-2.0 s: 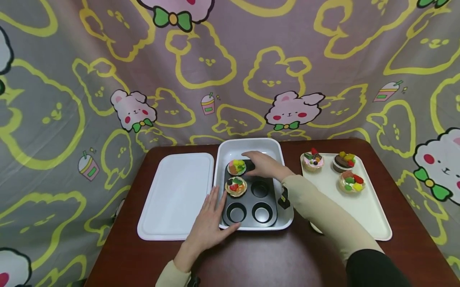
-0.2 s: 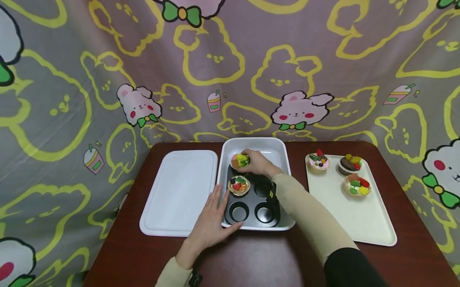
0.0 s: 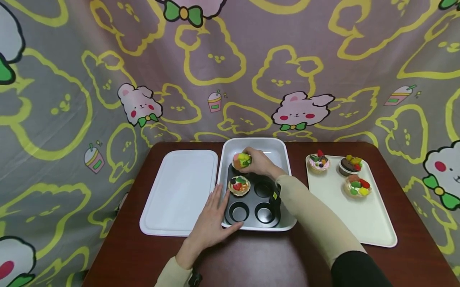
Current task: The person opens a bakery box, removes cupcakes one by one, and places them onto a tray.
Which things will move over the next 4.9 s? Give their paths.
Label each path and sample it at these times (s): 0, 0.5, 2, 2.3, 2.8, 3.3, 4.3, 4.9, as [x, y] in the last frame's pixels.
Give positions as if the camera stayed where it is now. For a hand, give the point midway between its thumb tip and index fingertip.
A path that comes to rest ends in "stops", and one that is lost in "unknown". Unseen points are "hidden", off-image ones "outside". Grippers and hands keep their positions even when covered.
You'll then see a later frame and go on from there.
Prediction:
cupcake with yellow, green and pink toppings: [242, 161] [249, 157] [302, 164] [315, 170] [322, 177] [322, 180] [323, 185] [323, 185]
right hand: [240, 163] [247, 158] [304, 165] [318, 172] [322, 177] [324, 181] [325, 186] [318, 180]

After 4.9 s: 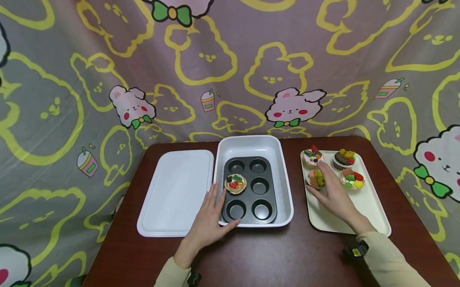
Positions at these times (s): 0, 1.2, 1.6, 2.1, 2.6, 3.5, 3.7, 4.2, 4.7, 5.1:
cream cupcake with strawberry, dark berry and green leaf: [235, 184] [235, 184] [235, 185] [235, 185] [235, 185] [239, 179] [239, 176] [241, 171] [262, 170] [291, 181]
right hand: [312, 176] [236, 183] [236, 183] [235, 184] [236, 185] [238, 181] [238, 178] [242, 171] [264, 170] [291, 181]

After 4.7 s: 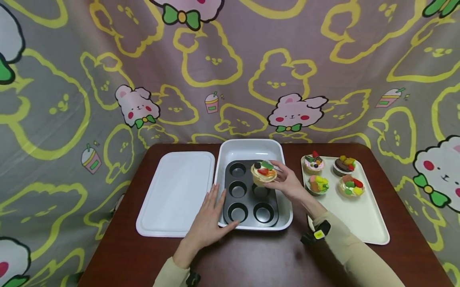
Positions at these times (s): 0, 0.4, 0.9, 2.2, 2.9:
cream cupcake with strawberry, dark berry and green leaf: [264, 172] [292, 184] [322, 198] [351, 208] [352, 212]
right hand: [265, 173] [292, 185] [324, 200] [351, 208] [355, 213]

